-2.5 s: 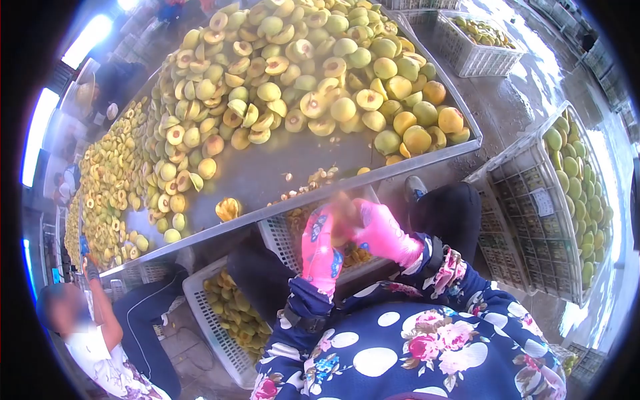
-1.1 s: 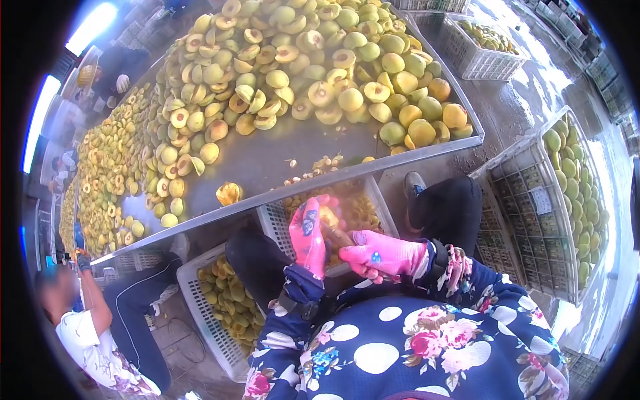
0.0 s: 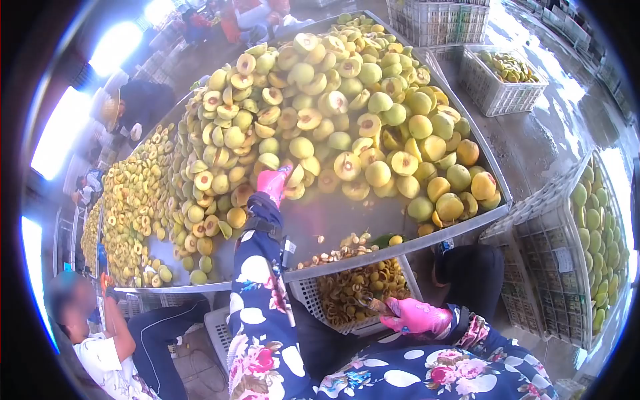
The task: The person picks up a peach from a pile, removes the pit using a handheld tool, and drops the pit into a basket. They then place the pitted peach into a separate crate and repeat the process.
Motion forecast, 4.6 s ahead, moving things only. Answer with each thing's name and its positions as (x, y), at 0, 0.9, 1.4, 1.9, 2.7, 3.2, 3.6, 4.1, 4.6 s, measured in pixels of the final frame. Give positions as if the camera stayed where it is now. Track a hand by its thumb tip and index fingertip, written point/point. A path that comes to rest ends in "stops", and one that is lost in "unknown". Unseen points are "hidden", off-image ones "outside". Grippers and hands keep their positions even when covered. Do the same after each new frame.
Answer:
pitting knife: (376, 305) (389, 266) (392, 270) (373, 319) (372, 319) (375, 320) (370, 338) (364, 328) (376, 314)
peach half: (283, 172) (366, 284) (367, 302) (351, 308) (363, 311) (369, 313) (369, 319) hidden hidden
left hand: (289, 164)/(288, 172) (357, 285)/(353, 269) (353, 290)/(369, 282) (333, 293)/(356, 287) (347, 298)/(362, 294) (361, 296)/(366, 294) (361, 305)/(369, 300) (243, 299)/(236, 292) (323, 189)/(311, 180)
right hand: (383, 320)/(392, 316) (379, 282)/(381, 268) (388, 285)/(391, 271) (379, 339)/(386, 327) (375, 337)/(383, 327) (380, 333)/(386, 322) (376, 350)/(397, 358) (371, 342)/(378, 331) (382, 329)/(392, 325)

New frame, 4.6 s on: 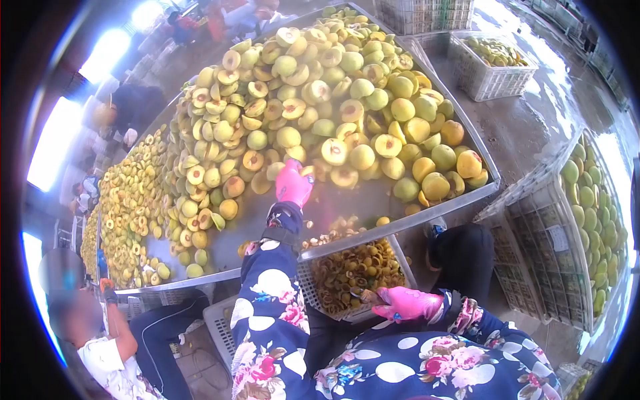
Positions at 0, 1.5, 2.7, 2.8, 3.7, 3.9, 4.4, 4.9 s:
pitting knife: (367, 296) (356, 293) (363, 296) (366, 290) (368, 266) (370, 267) (360, 285) (352, 301)
peach half: (305, 172) (340, 290) hidden hidden hidden hidden hidden hidden
peach half: hidden hidden hidden hidden (344, 277) (349, 288) (354, 279) (332, 296)
left hand: (309, 175)/(298, 167) (328, 269)/(345, 266) (283, 165)/(270, 163) (292, 172)/(279, 169) (327, 280)/(337, 253) (337, 291)/(349, 267) (339, 280)/(344, 266) (314, 286)/(328, 271)
right hand: (373, 311)/(383, 307) (359, 311)/(357, 294) (369, 310)/(380, 305) (372, 304)/(384, 302) (358, 284)/(360, 273) (359, 286)/(361, 278) (349, 304)/(350, 298) (356, 322)/(364, 310)

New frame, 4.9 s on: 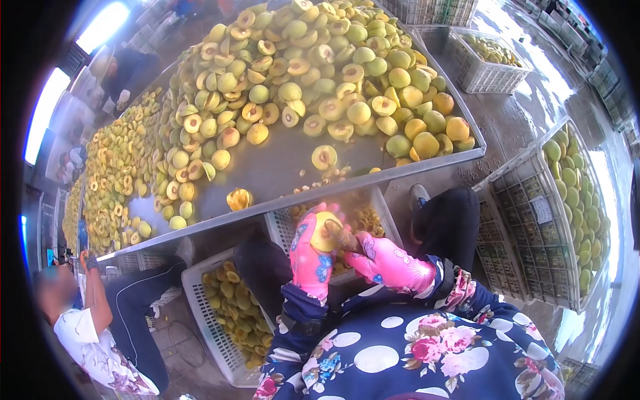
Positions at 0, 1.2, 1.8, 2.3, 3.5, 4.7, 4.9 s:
pitting knife: (345, 239) (345, 253) (341, 249) (342, 251) (339, 249) (372, 224) (369, 211)
peach half: (324, 157) (324, 157) (324, 157) (324, 157) (324, 157) (334, 158) (329, 172)
left hand: (308, 218)/(322, 206) (331, 223)/(331, 221) (324, 226)/(329, 222) (330, 224)/(330, 222) (323, 221)/(327, 216) (338, 159)/(329, 148) (332, 170)/(327, 159)
right hand: (349, 260)/(356, 251) (349, 271)/(351, 267) (347, 271)/(348, 269) (346, 269)/(350, 260) (341, 263)/(355, 273) (376, 242)/(380, 246) (371, 227)/(372, 232)

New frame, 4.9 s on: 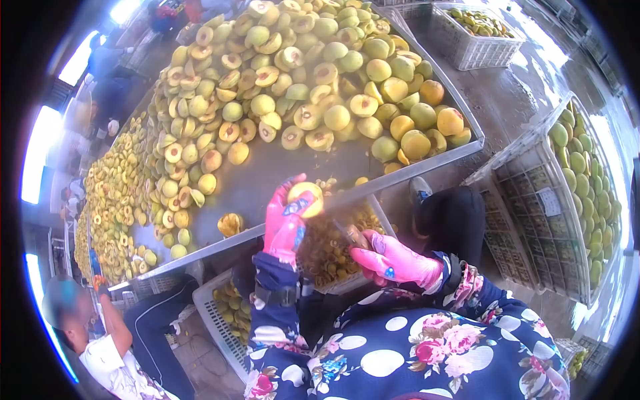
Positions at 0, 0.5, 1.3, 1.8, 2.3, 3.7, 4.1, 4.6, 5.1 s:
pitting knife: (353, 236) (331, 256) (331, 268) (323, 276) (325, 274) (336, 241) (336, 254) (338, 258) (338, 263)
peach half: (305, 199) (302, 252) (315, 262) (314, 260) (213, 303) hidden hidden hidden hidden
peach half: (292, 137) (292, 137) (292, 137) (292, 137) (292, 137) (309, 229) (314, 244) (324, 249) (324, 245)
left hand: (310, 194)/(305, 180) (281, 236)/(304, 222) (300, 244)/(315, 236) (294, 247)/(309, 236) (206, 290)/(212, 286) (287, 214)/(310, 201) (286, 233)/(307, 218) (302, 239)/(316, 228) (307, 237)/(316, 230)
right hand: (355, 255)/(358, 257) (332, 275)/(338, 275) (336, 288)/(342, 280) (330, 289)/(336, 304) (334, 296)/(339, 294) (342, 265)/(345, 255) (337, 274)/(344, 264) (345, 279)/(344, 264) (344, 279)/(350, 264)

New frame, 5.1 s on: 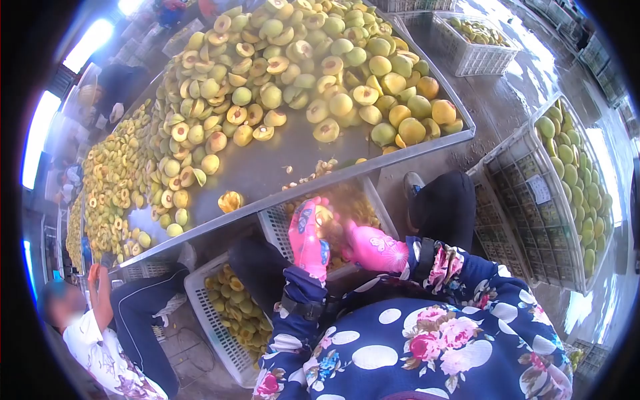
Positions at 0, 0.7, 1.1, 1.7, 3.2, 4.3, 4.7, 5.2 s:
pitting knife: (337, 236) (326, 237) (324, 229) (332, 237) hidden (368, 176) (368, 152) (360, 176)
peach half: hidden hidden hidden hidden hidden (318, 129) (347, 168) (337, 192)
left hand: (309, 206)/(317, 201) (309, 208)/(310, 209) (310, 202)/(311, 201) (327, 212)/(328, 211) (208, 221)/(202, 215) (324, 134)/(313, 116) (340, 171)/(335, 152) (342, 186)/(329, 166)
right hand: (343, 252)/(349, 237) (330, 248)/(327, 232) (327, 242)/(329, 242) (336, 245)/(342, 252) (351, 250)/(343, 247) (365, 191)/(357, 190) (362, 167)/(356, 169) (349, 186)/(349, 188)

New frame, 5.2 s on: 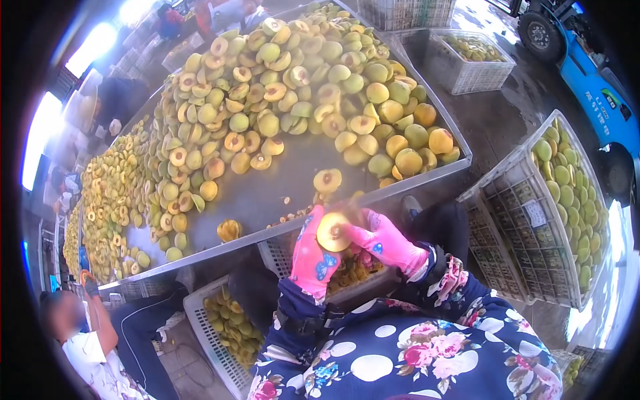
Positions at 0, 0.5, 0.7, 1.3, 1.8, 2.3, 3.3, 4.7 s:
pitting knife: (356, 215) (352, 247) (352, 250) (347, 257) (342, 258) (345, 263) (329, 272) (346, 250)
peach half: (334, 232) (328, 238) (331, 241) (336, 244) (331, 241) (339, 248) (253, 269) hidden
peach half: (327, 181) (327, 181) (327, 181) (327, 181) (327, 181) (327, 181) (327, 181) (318, 240)
left hand: (339, 229)/(326, 206) (301, 222)/(325, 214) (307, 227)/(326, 214) (323, 227)/(331, 221) (315, 230)/(322, 221) (330, 236)/(334, 232) (263, 259)/(246, 252) (296, 222)/(321, 213)
right hand: (346, 226)/(346, 226) (357, 268)/(360, 257) (355, 270)/(360, 256) (350, 273)/(354, 270) (344, 274)/(347, 277) (351, 279)/(350, 284) (335, 292)/(338, 298) (354, 270)/(355, 254)

